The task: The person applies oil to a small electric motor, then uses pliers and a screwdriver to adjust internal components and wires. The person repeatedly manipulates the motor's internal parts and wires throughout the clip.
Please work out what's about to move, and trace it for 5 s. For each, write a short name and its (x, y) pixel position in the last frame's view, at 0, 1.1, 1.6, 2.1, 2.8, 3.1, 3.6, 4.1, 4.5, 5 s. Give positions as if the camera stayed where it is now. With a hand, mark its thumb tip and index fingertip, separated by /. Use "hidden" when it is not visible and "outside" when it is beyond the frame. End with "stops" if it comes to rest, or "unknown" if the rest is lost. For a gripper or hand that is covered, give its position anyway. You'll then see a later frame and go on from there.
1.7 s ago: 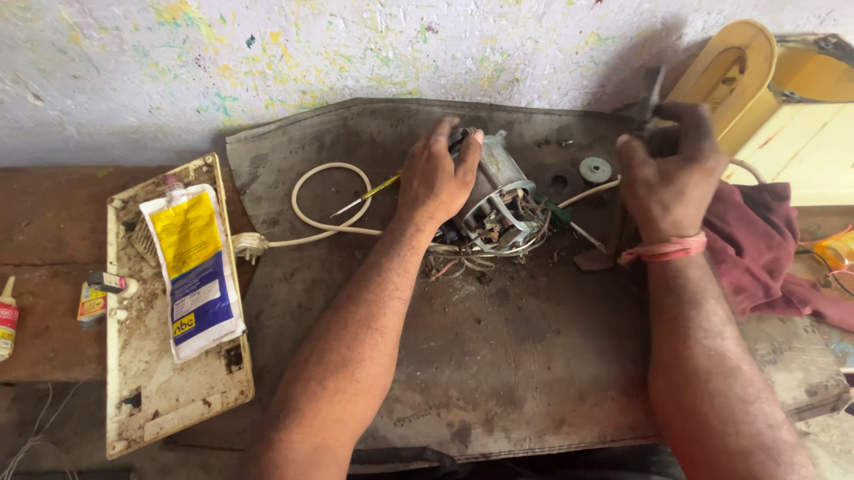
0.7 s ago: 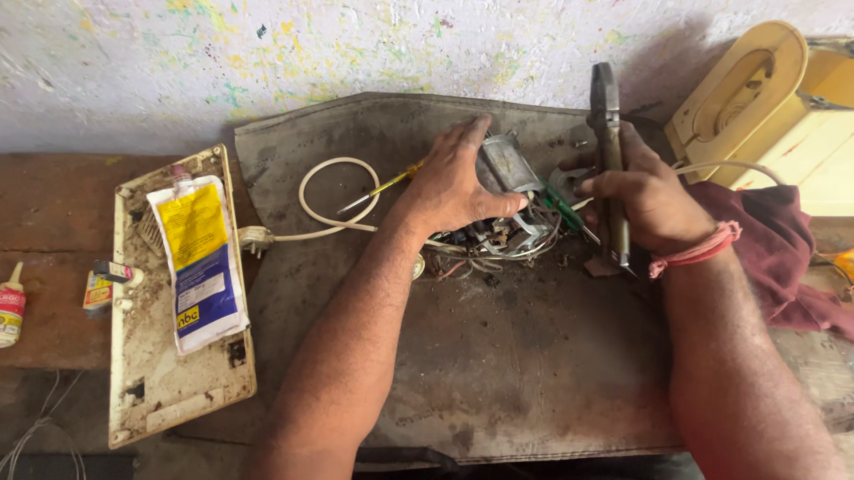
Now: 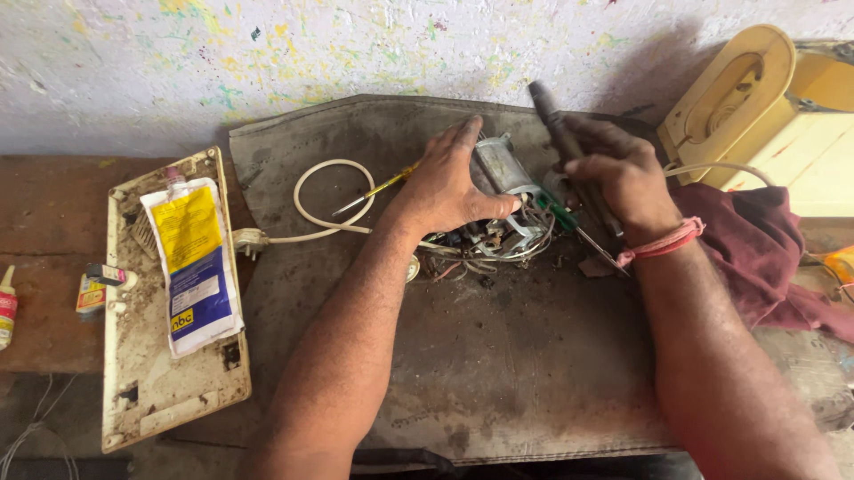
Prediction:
pliers with olive handles: (571, 157) (592, 161) (590, 192) stops
green-handled screwdriver: (571, 224) (571, 224) (555, 203) (670, 175) (558, 288) (564, 284) (562, 281) (566, 280) stops
left hand: (516, 211)/(470, 119) (512, 208)/(505, 151) (501, 202)/(511, 200) (519, 247)/(504, 126) (530, 249)/(504, 133) stops
right hand: (572, 176)/(555, 132) (594, 183)/(587, 147) (548, 209)/(548, 182) (669, 183)/(721, 144) (577, 319)/(573, 291) (584, 316)/(575, 291) (580, 318)/(568, 287) (573, 299)/(596, 285) (572, 287)/(604, 275) (566, 286)/(602, 283)

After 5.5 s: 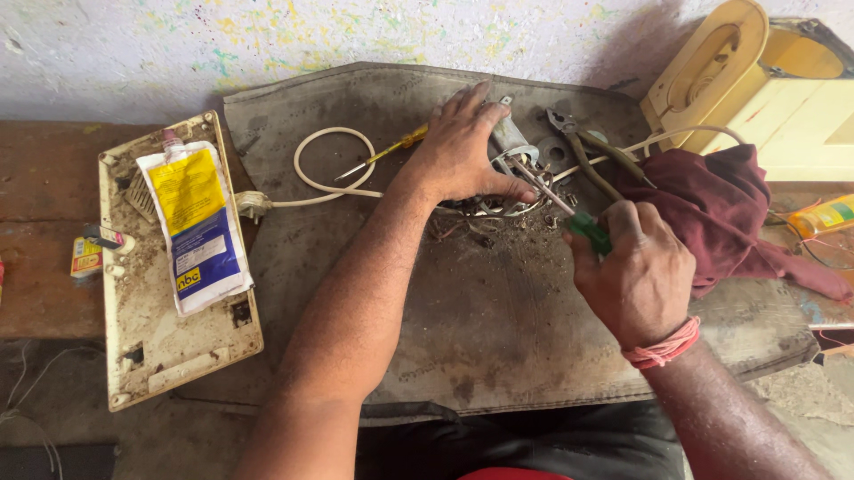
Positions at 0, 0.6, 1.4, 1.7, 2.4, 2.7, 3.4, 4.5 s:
pliers with olive handles: (590, 149) (590, 149) (590, 149) (576, 139) (541, 102) (552, 100) (614, 155) (614, 155)
green-handled screwdriver: (576, 219) (571, 223) (604, 256) (604, 256) (604, 256) (604, 256) (619, 238) (572, 229)
left hand: (528, 206)/(502, 103) (527, 204)/(501, 104) (503, 194)/(490, 77) (494, 198)/(468, 78) (489, 187)/(454, 95) (489, 187)/(456, 94) (534, 205)/(501, 92) (534, 208)/(504, 95)
right hand: (568, 230)/(603, 225) (565, 228)/(581, 238) (597, 185)/(618, 158) (588, 172)/(596, 120) (549, 141)/(517, 89) (566, 147)/(548, 98) (622, 253)/(634, 233) (588, 265)/(576, 244)

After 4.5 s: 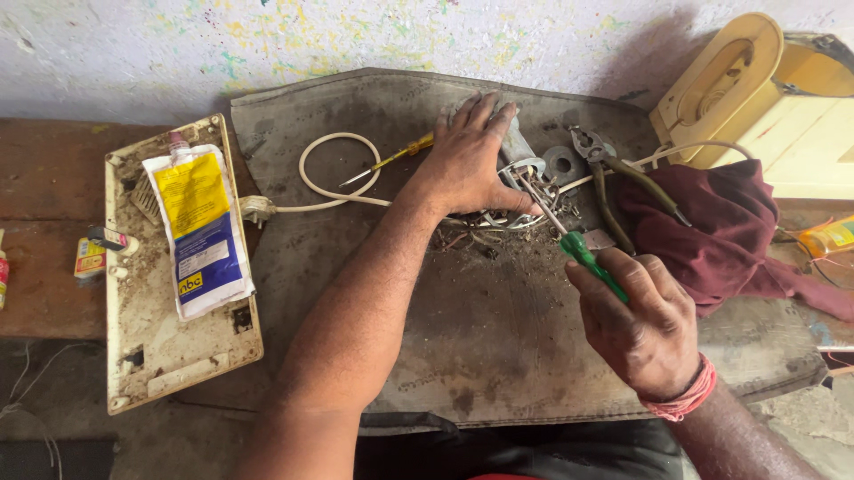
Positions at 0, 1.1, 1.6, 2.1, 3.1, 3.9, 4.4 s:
grey metal electric motor: (508, 160) (494, 163) (459, 141) (457, 148) (464, 147) stops
green-handled screwdriver: (571, 243) (571, 243) (559, 193) (558, 169) stops
left hand: (535, 218)/(507, 104) (510, 119)/(482, 99) (451, 87)/(418, 83) (453, 96)/(416, 78) (476, 161)/(475, 126) stops
right hand: (587, 279)/(574, 259) (569, 246)/(593, 258) (558, 200)/(590, 192) (571, 181)/(593, 163) (558, 174)/(578, 167) (554, 183)/(577, 163) (553, 180)/(578, 160)

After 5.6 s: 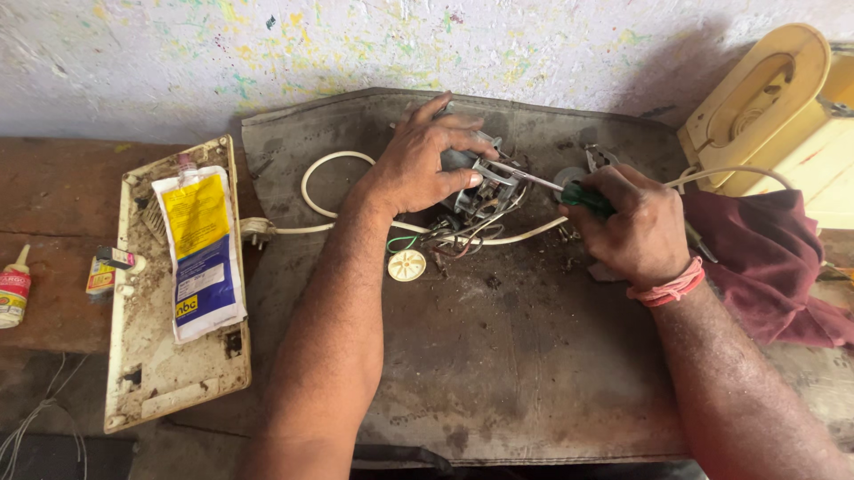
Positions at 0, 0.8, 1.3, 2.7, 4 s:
green-handled screwdriver: (567, 192) (567, 190) (567, 194) (632, 170) (535, 176)
left hand: (478, 186)/(490, 161) (480, 189)/(492, 159) (482, 192)/(496, 125) (454, 138)/(426, 80) (452, 115)/(426, 127)
right hand: (567, 205)/(583, 189) (568, 199)/(592, 197) (563, 203)/(584, 199) (630, 175)/(640, 165) (500, 217)/(514, 166)

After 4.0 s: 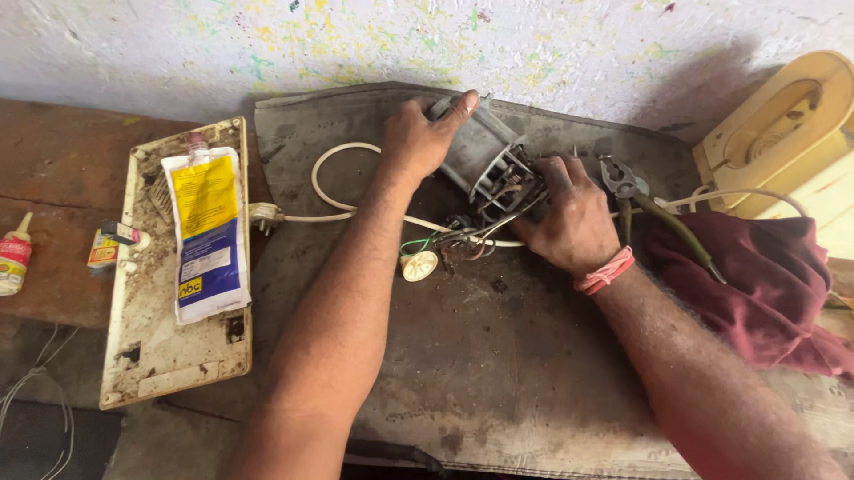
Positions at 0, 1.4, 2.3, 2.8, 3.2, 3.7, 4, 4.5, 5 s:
green-handled screwdriver: (575, 155) (575, 155) (575, 155) (575, 155) (575, 155) (659, 199) (658, 188) (673, 189) (673, 189)
rotary switch with green wire loop: (447, 240) (480, 260) (528, 278) (605, 145) (590, 153) stops
left hand: (475, 105)/(444, 115) (484, 111)/(423, 99) (477, 106)/(423, 97) (473, 112)/(425, 97) (473, 113)/(419, 101) (462, 98)/(415, 102) (459, 95)/(419, 104) stops
right hand: (515, 213)/(535, 162) (519, 261)/(528, 222) (546, 279)/(531, 268) (615, 150)/(624, 142) (597, 197)/(627, 178) (669, 194)/(691, 188) (687, 204)/(702, 202) (634, 261)/(642, 241) (634, 254)/(642, 246)

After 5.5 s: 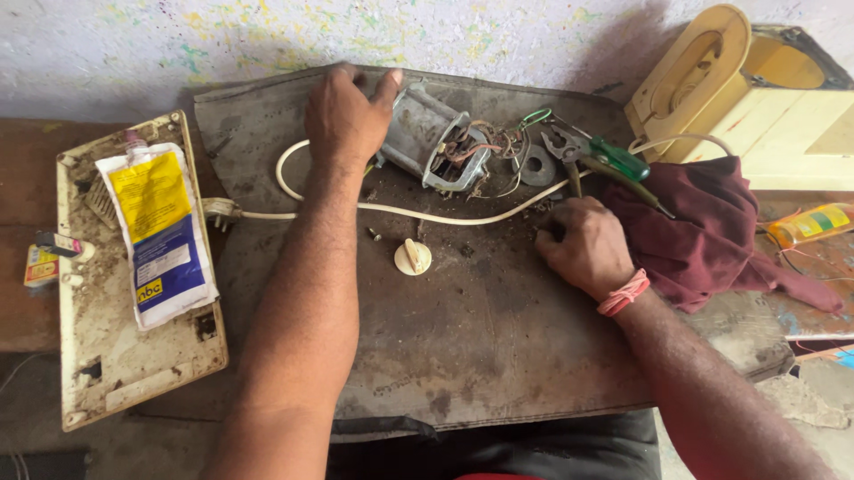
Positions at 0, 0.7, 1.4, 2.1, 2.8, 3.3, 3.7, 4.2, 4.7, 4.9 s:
left hand: (396, 71)/(361, 74) (536, 185)/(546, 168) (433, 133)/(435, 129) (436, 187)/(436, 160) (437, 187)/(431, 160) (421, 187)/(428, 178) (428, 193)/(438, 173) (422, 186)/(437, 176) (419, 185)/(434, 173) (428, 190)/(434, 172)
right hand: (545, 233)/(549, 226) (555, 180)/(553, 178) (517, 195)/(526, 198) (517, 194)/(527, 197) (514, 197)/(522, 201) stops

